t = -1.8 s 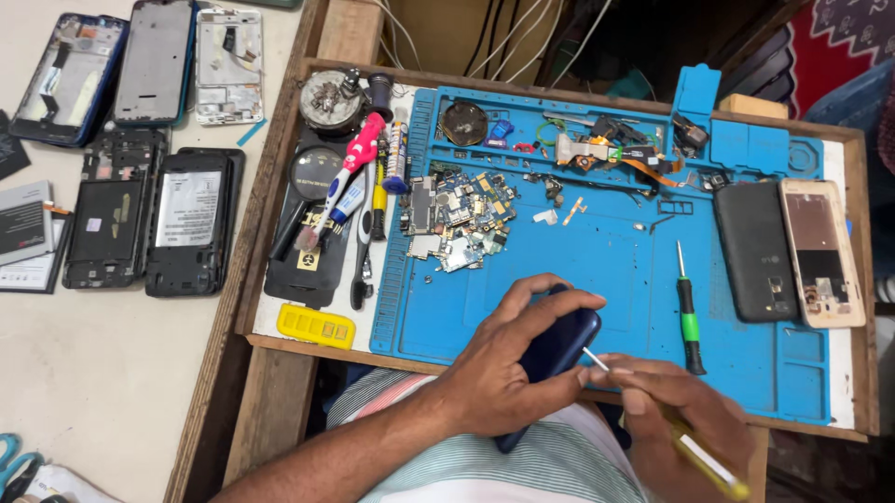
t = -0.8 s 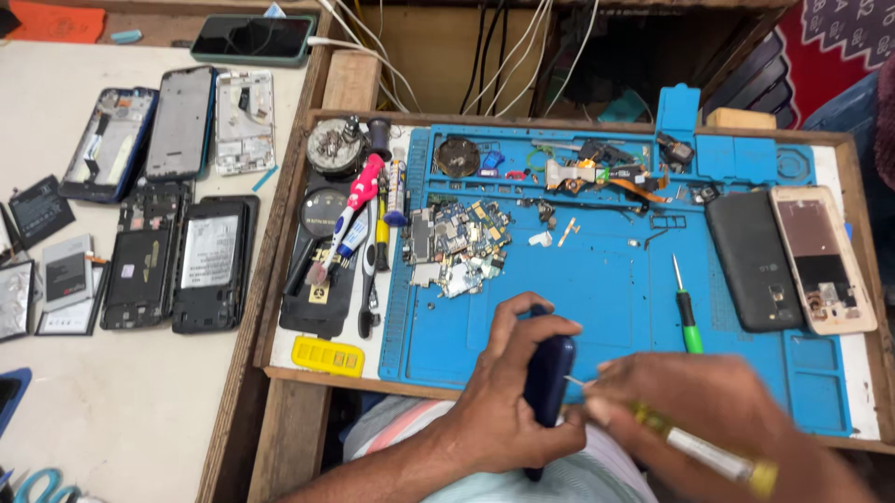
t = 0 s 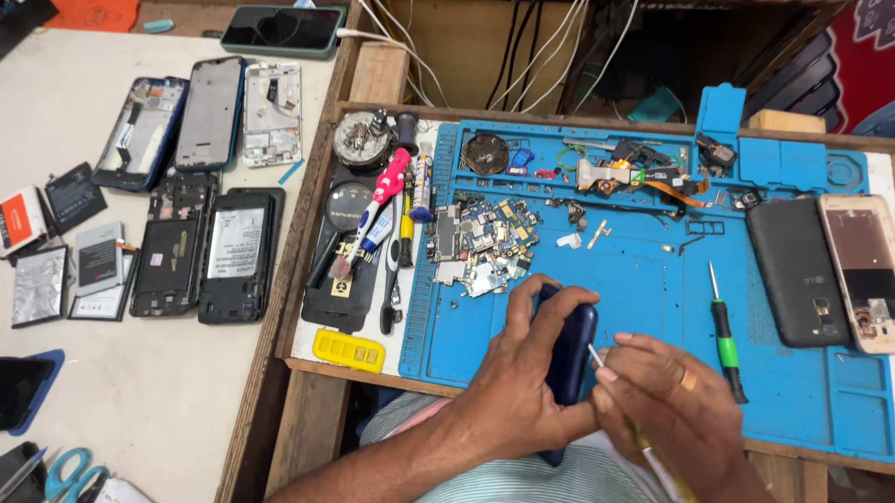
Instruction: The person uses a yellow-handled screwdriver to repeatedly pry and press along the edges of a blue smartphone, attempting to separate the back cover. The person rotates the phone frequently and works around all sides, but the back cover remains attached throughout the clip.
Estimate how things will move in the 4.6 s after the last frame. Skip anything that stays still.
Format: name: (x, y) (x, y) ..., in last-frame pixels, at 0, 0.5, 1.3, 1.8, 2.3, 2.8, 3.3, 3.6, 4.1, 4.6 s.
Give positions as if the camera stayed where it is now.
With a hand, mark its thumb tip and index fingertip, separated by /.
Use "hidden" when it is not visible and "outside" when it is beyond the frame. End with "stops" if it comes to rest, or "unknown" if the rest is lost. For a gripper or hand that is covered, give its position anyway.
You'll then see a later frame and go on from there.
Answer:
dark blue smartphone: (566, 363) (570, 379) (548, 381) (564, 376) (563, 398) (580, 387) (574, 397) (578, 374) (580, 352) (571, 370)
yellow-handled screwdriver: (643, 443) (709, 397) (610, 456) (615, 438) hidden hidden hidden hidden (610, 388) (591, 392)
left hand: (604, 400)/(588, 294) (583, 405)/(605, 319) (573, 432)/(585, 331) (570, 411)/(576, 300) (588, 396)/(557, 330) (567, 454)/(586, 334) (589, 441)/(582, 366) (588, 422)/(591, 335) (596, 387)/(580, 311) (576, 428)/(592, 341)
right hand: (590, 389)/(600, 373) (632, 384)/(638, 379) (594, 468)/(580, 420) (610, 439)/(606, 406) (586, 455)/(587, 448) (596, 438)/(595, 436) (591, 440)/(597, 442) (603, 420)/(602, 428) (613, 401)/(618, 395) (598, 410)/(600, 408)

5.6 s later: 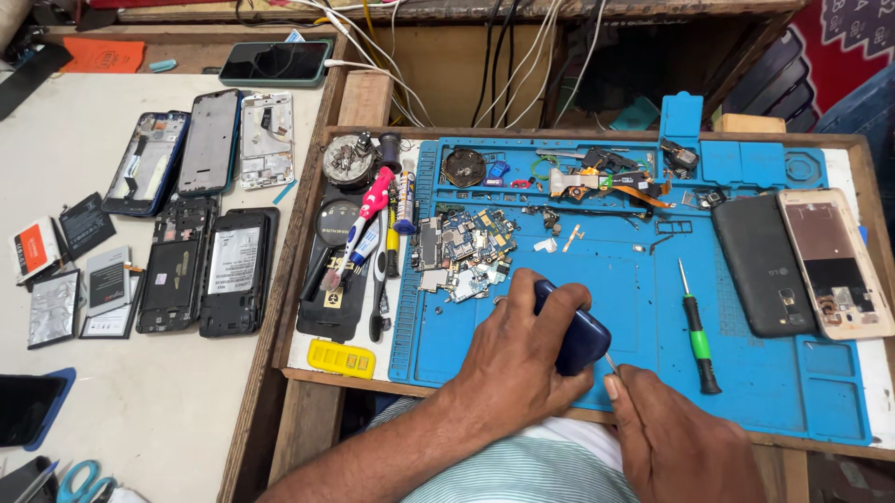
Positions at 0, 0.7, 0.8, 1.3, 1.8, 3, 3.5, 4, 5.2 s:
dark blue smartphone: (578, 340) (561, 355) (560, 358) (598, 431) (539, 355) (545, 364) (558, 384) (561, 366) (570, 354)
yellow-handled screwdriver: (614, 367) (603, 385) (600, 389) (660, 384) (585, 390) (589, 425) (593, 428) (618, 445) (625, 425)
left hand: (581, 363)/(582, 297) (573, 392)/(587, 311) (572, 402)/(590, 320) (609, 455)/(602, 379) (582, 395)/(539, 308) (590, 404)/(555, 324) (585, 418)/(573, 344) (610, 392)/(564, 324) (600, 400)/(569, 304)
right hand: (613, 388)/(625, 378) (616, 407)/(606, 389) (613, 413)/(603, 396) (649, 391)/(639, 390) (589, 410)/(589, 374) (593, 429)/(589, 402) (597, 444)/(585, 415) (593, 422)/(602, 402) (591, 391)/(608, 381)

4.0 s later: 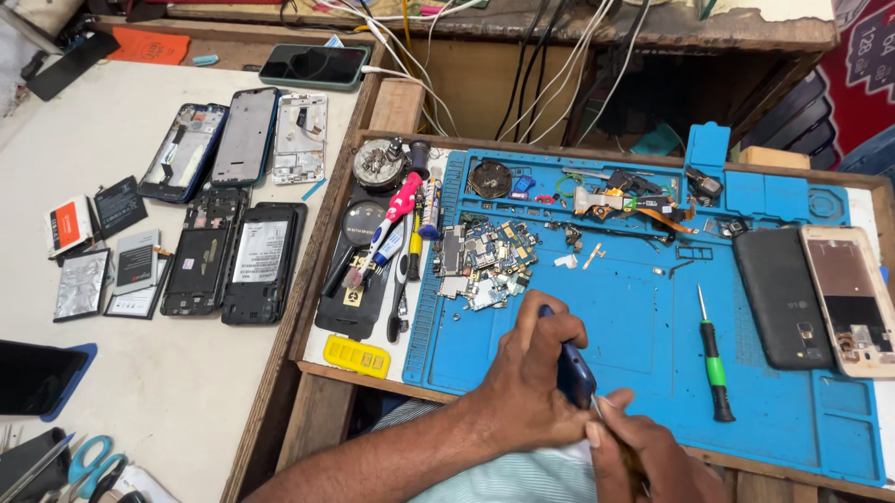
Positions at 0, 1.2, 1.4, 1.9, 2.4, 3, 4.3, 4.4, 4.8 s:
dark blue smartphone: (573, 372) (582, 361) (571, 360) (599, 355) (567, 351) (558, 362) (572, 335) (562, 314) (568, 315)
yellow-handled screwdriver: (625, 456) (634, 435) (632, 423) (635, 380) (628, 450) (606, 428) (654, 431) (632, 409) (639, 406)
left hand: (621, 401)/(579, 330) (610, 409)/(584, 311) (613, 413)/(584, 310) (624, 399)/(612, 311) (611, 411)/(563, 269) (608, 370)/(561, 313) (630, 367)/(576, 289) (629, 337)/(559, 271) (620, 328)/(565, 269)
right hand: (600, 431)/(611, 412) (601, 399)/(619, 390) (607, 400)/(618, 382) (638, 402)/(651, 383) (597, 430)/(609, 409) (608, 438)/(604, 408) (614, 413)/(616, 386) (606, 387)/(615, 362) (610, 386)/(619, 362)

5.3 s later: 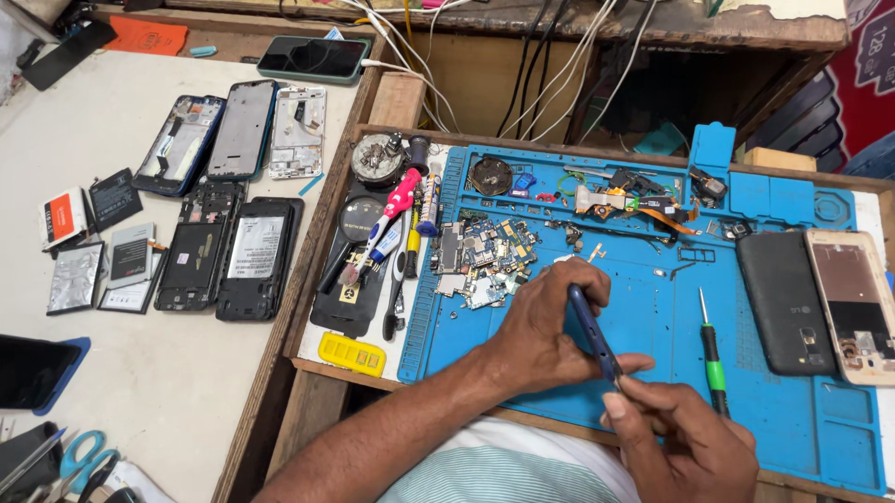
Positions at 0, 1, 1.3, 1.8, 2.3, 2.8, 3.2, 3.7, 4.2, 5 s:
dark blue smartphone: (592, 333) (588, 309) (560, 283) (583, 327) (574, 331) (585, 331) (598, 337) (594, 368) (578, 354) (582, 379)
yellow-handled screwdriver: (632, 408) (615, 364) (696, 456) (673, 379) (651, 352) (654, 354) (662, 360) (659, 416) (697, 394) (735, 453)
left hand: (643, 370)/(598, 287) (629, 317)/(584, 259) (595, 298)/(573, 237) (570, 373)/(645, 280) (559, 362)/(611, 312) (584, 365)/(597, 335) (586, 371)/(599, 317) (610, 412)/(593, 316) (569, 385)/(573, 293) (582, 413)/(576, 334)
right hand: (612, 398)/(620, 380) (607, 361)/(610, 340) (660, 437)/(666, 410) (641, 380)/(660, 342) (617, 349)/(643, 309) (620, 349)/(648, 318) (632, 355)/(656, 330) (622, 405)/(650, 381) (690, 407)/(700, 362) (674, 431)/(657, 399)

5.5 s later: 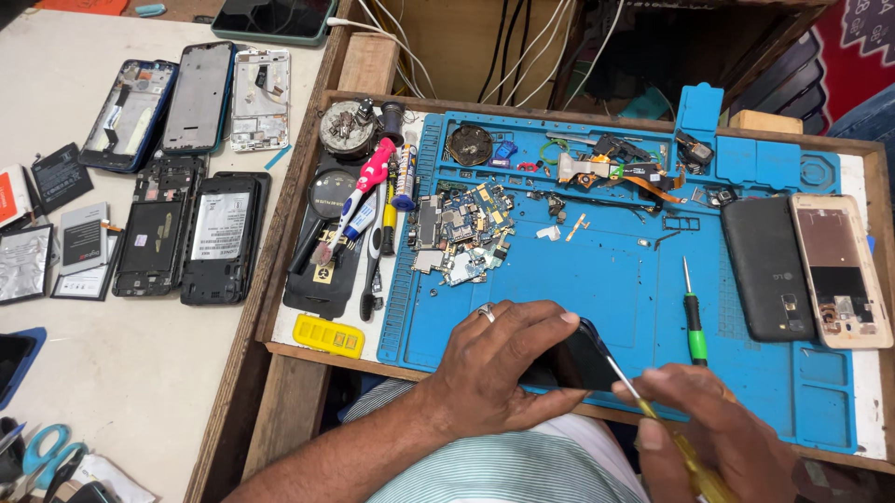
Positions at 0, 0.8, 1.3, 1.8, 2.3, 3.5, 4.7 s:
dark blue smartphone: (575, 362) (579, 366) (577, 365) (586, 360) (596, 365) (584, 369) (555, 377)
yellow-handled screwdriver: (678, 444) (659, 444) (649, 448) (682, 442) (755, 388) (681, 452) (595, 371)
left hand: (581, 397)/(569, 317) (589, 401)/(579, 334) (583, 388)/(577, 330) (575, 389)/(597, 324) (576, 391)/(617, 330) (578, 393)/(603, 331) (561, 415)/(543, 322)
right hand: (652, 409)/(656, 376) (624, 412)/(637, 388) (616, 410)/(623, 395) (634, 379)/(656, 366) (671, 376)/(668, 381) (636, 388)/(642, 381) (611, 358)/(597, 330)

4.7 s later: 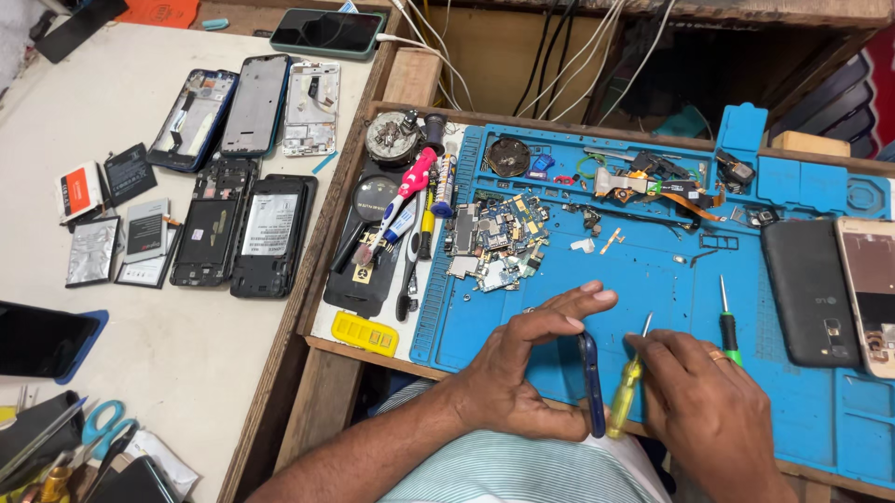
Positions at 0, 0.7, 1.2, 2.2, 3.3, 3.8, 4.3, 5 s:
dark blue smartphone: (590, 381) (601, 385) (651, 323) (545, 341) (526, 332) (527, 339) (545, 318) (542, 317)
yellow-handled screwdriver: (626, 381) (589, 354) (589, 354) (589, 354) (613, 349) (681, 383) (678, 401) (628, 415)
left hand: (594, 421)/(581, 326) (602, 424)/(585, 339) (581, 335)/(519, 229) (542, 281)/(538, 271) (506, 270)/(518, 252) (509, 271)/(529, 262) (520, 272)/(525, 252) (517, 267)/(522, 248)
right hand: (644, 369)/(631, 339) (575, 436)/(612, 366) (678, 382)/(696, 366) (586, 395)/(589, 368) (636, 363)/(629, 340) (655, 368)/(667, 361) (652, 381)/(681, 376) (604, 397)/(609, 375)

